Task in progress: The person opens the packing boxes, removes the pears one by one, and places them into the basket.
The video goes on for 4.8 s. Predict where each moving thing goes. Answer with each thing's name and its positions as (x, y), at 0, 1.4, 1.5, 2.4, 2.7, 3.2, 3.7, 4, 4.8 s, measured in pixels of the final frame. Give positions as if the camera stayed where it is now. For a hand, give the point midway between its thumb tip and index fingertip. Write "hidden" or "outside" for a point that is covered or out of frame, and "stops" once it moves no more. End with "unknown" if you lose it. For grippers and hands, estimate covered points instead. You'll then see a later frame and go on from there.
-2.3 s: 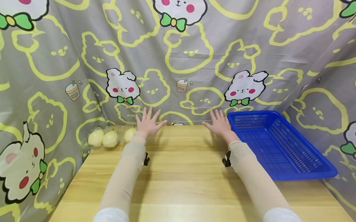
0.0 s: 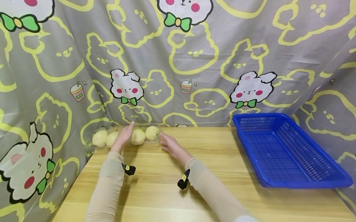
clear plastic clamshell box with two pears: (145, 134) (162, 136) (164, 137) (177, 141) (179, 143) stops
right hand: (161, 135) (179, 139) (181, 140) (197, 146) (199, 148) (205, 141) (207, 136) (206, 135) (204, 136)

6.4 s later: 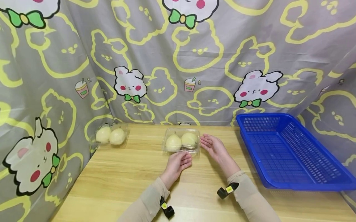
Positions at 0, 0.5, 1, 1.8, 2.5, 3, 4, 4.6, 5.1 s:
right hand: (206, 137) (205, 137) (206, 136) (204, 140) (200, 145) stops

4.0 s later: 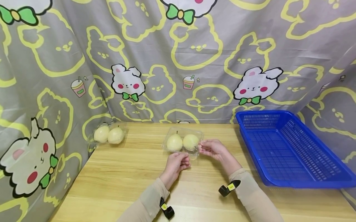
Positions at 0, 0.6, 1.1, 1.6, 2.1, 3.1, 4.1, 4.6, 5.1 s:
left hand: (189, 156) (188, 155) (188, 156) (188, 156) (189, 156) (193, 157) (196, 161) (194, 158) (181, 146)
right hand: (200, 145) (201, 145) (201, 145) (201, 145) (201, 145) (200, 144) (208, 141) (209, 140) (211, 137)

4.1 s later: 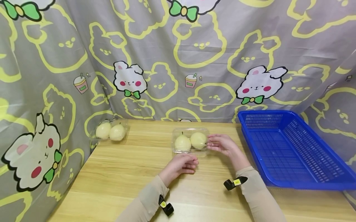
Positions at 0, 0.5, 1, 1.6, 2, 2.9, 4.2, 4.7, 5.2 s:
left hand: (197, 160) (195, 157) (183, 145) (169, 134) (169, 132) (170, 134) (171, 136) (176, 140) (177, 142)
right hand: (209, 140) (211, 139) (213, 136) (213, 131) (207, 132) (178, 164) (182, 155) stops

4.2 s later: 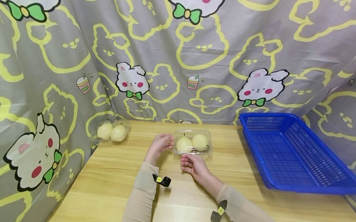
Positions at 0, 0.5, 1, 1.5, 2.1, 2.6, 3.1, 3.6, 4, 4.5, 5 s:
left hand: (172, 137) (177, 142) (178, 143) (177, 144) (178, 144) (176, 143) (178, 140) (176, 139) (176, 138) (172, 134) (172, 131)
right hand: (184, 156) (184, 157) (183, 158) (184, 158) (185, 159) (185, 159) (181, 161) (182, 160) (181, 159) (179, 163) (186, 160)

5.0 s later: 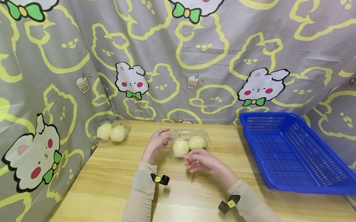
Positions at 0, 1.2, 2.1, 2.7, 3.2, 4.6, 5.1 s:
left hand: (172, 131) (172, 126) (172, 121) (171, 119) (170, 121) (170, 125) (171, 127)
right hand: (186, 160) (212, 138) (207, 141) stops

